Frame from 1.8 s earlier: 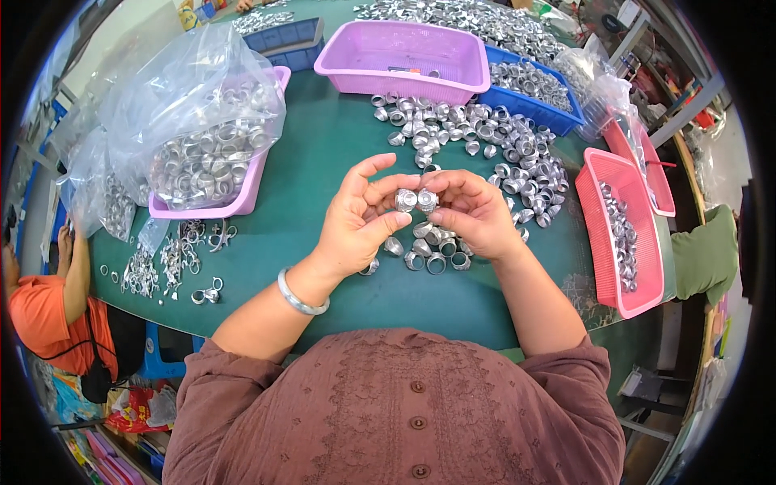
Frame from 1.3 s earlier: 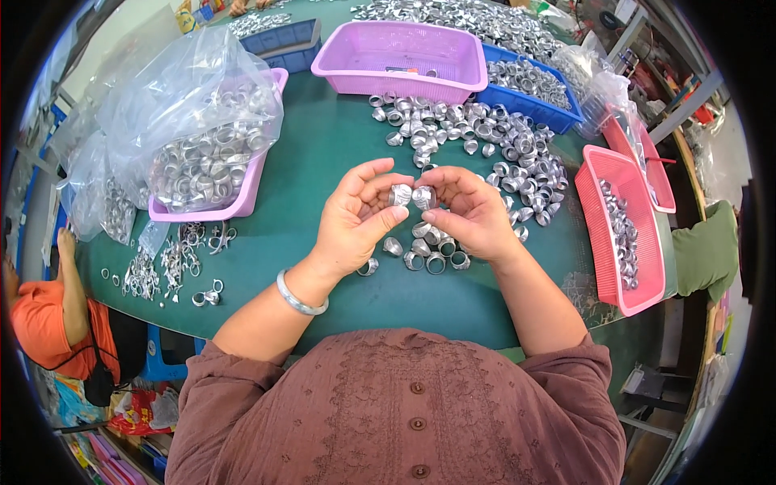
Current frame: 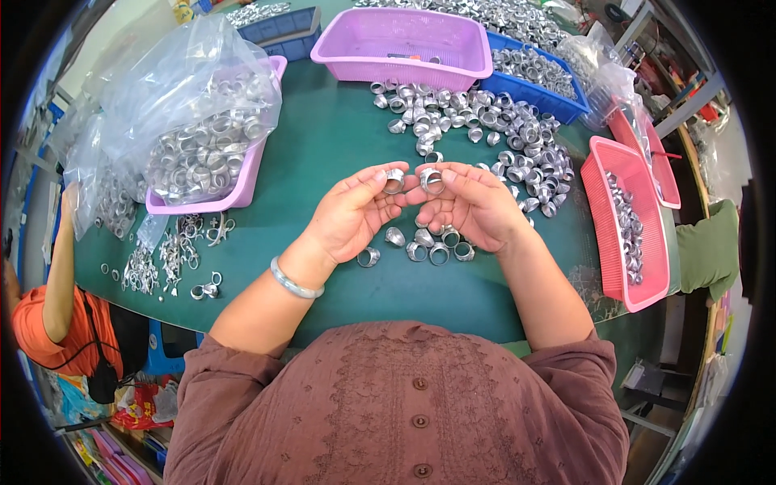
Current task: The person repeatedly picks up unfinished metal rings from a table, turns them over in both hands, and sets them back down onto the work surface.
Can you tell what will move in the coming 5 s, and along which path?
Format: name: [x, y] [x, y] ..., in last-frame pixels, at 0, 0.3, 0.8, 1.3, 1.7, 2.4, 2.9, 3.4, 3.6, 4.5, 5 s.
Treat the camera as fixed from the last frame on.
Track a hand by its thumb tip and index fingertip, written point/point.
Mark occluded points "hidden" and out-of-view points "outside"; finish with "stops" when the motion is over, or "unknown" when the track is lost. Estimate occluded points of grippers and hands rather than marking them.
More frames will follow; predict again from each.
silver metal ring: [393, 182] [392, 184] [391, 186] [384, 198] hidden hidden hidden hidden hidden hidden hidden
silver metal ring: [432, 182] [431, 181] [426, 183] [374, 211] hidden hidden hidden hidden hidden hidden hidden
silver metal ring: hidden hidden hidden hidden hidden hidden hidden [388, 177] [396, 188] [387, 201] [387, 203]
silver metal ring: hidden hidden hidden hidden hidden hidden [407, 156] [419, 161] [426, 174] [419, 191] [418, 194]
left hand: [382, 173]/[404, 166] [375, 171]/[403, 172] [370, 165]/[404, 172] [371, 178]/[393, 181] [89, 62]/[102, 36] [397, 176]/[401, 148] [394, 174]/[387, 155] [382, 163]/[388, 166] [386, 183]/[390, 168] [394, 214]/[386, 151] [393, 212]/[388, 149]
right hand: [447, 172]/[421, 171] [449, 167]/[420, 175] [449, 164]/[415, 177] [431, 201]/[405, 178] [441, 160]/[438, 138] [426, 156]/[420, 151] [412, 168]/[408, 149] [423, 165]/[417, 161] [436, 175]/[423, 163] [435, 189]/[406, 180] [434, 187]/[405, 184]

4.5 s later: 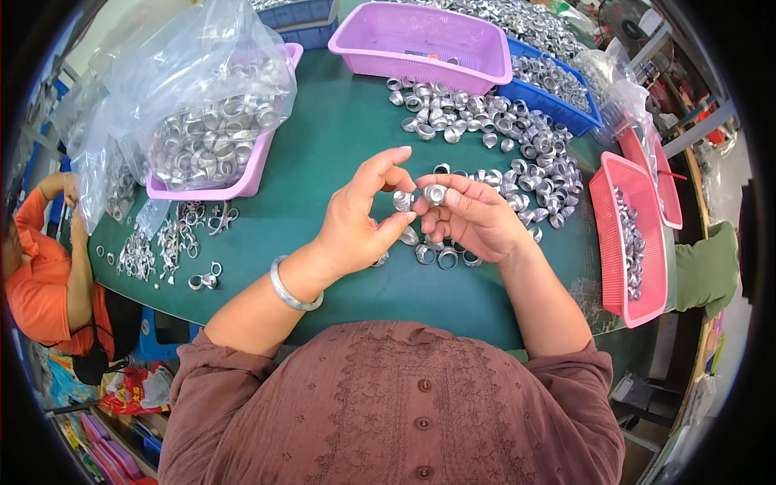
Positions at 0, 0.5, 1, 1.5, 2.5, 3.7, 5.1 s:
silver metal ring: [403, 201] [403, 203] [402, 186] [401, 185] [403, 186] [340, 163] hidden
left hand: [408, 215]/[407, 150] [407, 213]/[410, 149] [391, 182]/[407, 166] [383, 174]/[409, 166] [390, 183]/[409, 168] [347, 172]/[358, 155] [331, 165]/[331, 130]
right hand: [452, 193]/[423, 182] [451, 191]/[421, 185] [455, 186]/[423, 183] [459, 178]/[430, 193] [455, 177]/[428, 191] [447, 193]/[438, 178] [402, 258]/[393, 250]

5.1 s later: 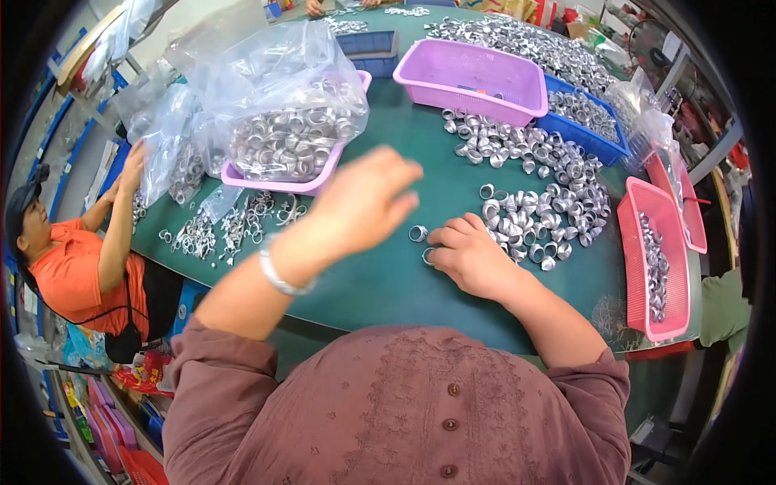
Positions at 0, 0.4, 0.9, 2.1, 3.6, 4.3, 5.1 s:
silver metal ring: [418, 233] [435, 201] [451, 212] [446, 209] [443, 205] [442, 219] [441, 224]
silver metal ring: [430, 256] [467, 209] [469, 205] [465, 207] [474, 205] [466, 212] [462, 215]
left hand: [394, 172]/[395, 144] [435, 215]/[440, 197] [448, 223]/[458, 200] [436, 206]/[452, 197] [438, 208]/[448, 191] [448, 232]/[453, 192] [447, 236]/[454, 188]
right hand: [445, 264]/[437, 255] [467, 224]/[459, 210] [472, 215]/[462, 212] [470, 222]/[473, 199] [480, 207]/[470, 196] [480, 202]/[461, 221] [477, 204]/[460, 225]

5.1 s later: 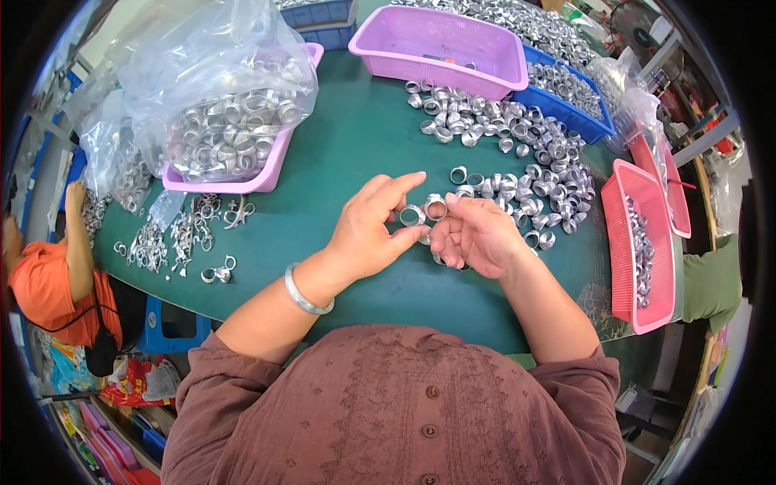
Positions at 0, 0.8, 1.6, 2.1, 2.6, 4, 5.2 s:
silver metal ring: [435, 207] [420, 228] hidden hidden hidden hidden hidden
silver metal ring: [426, 236] [426, 236] [426, 236] [417, 218] [417, 208] [402, 197] [398, 198]
silver metal ring: hidden hidden hidden [436, 240] [440, 216] hidden hidden
silver metal ring: hidden hidden hidden hidden hidden [440, 186] [416, 196]
left hand: [418, 229]/[425, 175] [409, 235]/[411, 213] [344, 127]/[349, 95] [418, 228]/[414, 208] [417, 222]/[419, 179] [411, 211]/[405, 189] [410, 211]/[412, 182]
right hand: [452, 192]/[432, 216] [435, 209]/[421, 236] [444, 255]/[444, 221] [441, 255]/[438, 234] [445, 228]/[439, 210] [654, 195]/[664, 184] [428, 208]/[428, 201]

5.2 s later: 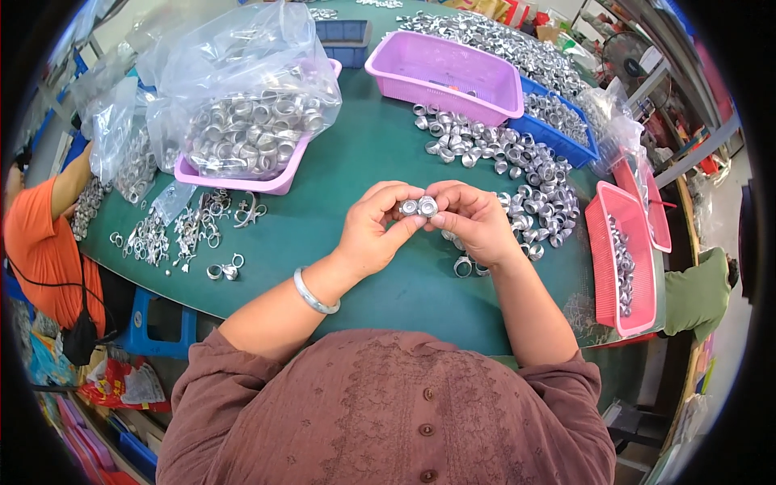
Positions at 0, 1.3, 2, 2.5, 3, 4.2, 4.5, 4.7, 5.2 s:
silver metal ring: [409, 207] [429, 215] [430, 208] [412, 201] [409, 200] [408, 206] [409, 208] [405, 207] [401, 238]
silver metal ring: [427, 206] [447, 215] [451, 213] [443, 205] [443, 205] [440, 208] [439, 210] [437, 209] [390, 241]
left hand: [418, 220]/[422, 194] [436, 226]/[439, 207] [434, 214]/[431, 200] [396, 192]/[418, 188] [392, 189]/[414, 186] [409, 223]/[393, 154] [411, 225]/[396, 155] [408, 220]/[402, 165] [407, 206]/[422, 214]
right hand: [436, 218]/[436, 211] [449, 224]/[451, 201] [455, 220]/[453, 202] [457, 208]/[443, 190] [459, 206]/[439, 190] [441, 226]/[463, 166] [440, 226]/[462, 167] [439, 225]/[455, 170] [434, 232]/[435, 201]

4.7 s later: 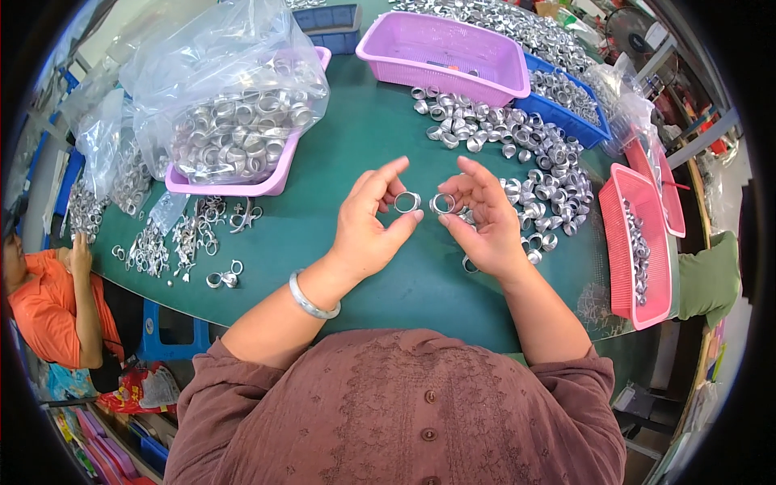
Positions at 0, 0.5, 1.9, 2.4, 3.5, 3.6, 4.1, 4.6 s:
silver metal ring: [407, 202] [404, 236] hidden hidden hidden hidden hidden hidden
silver metal ring: [441, 204] [392, 240] hidden hidden hidden hidden hidden hidden
silver metal ring: hidden hidden [436, 218] [411, 220] [425, 199] [427, 203] [425, 201] [422, 192]
silver metal ring: hidden hidden [448, 205] [424, 212] [444, 201] [442, 203] [439, 202] [442, 197]
left hand: [412, 215]/[401, 156] [409, 202]/[426, 209] [433, 225]/[436, 208] [409, 228]/[411, 215] [418, 208]/[431, 204] [421, 211]/[433, 208] [420, 210]/[432, 206] [417, 204]/[432, 196]
right hand: [445, 219]/[460, 159] [440, 227]/[439, 195] [458, 212]/[454, 196] [435, 224]/[428, 200] [451, 205]/[447, 189] [452, 205]/[445, 191] [449, 211]/[445, 190] [451, 210]/[449, 184]

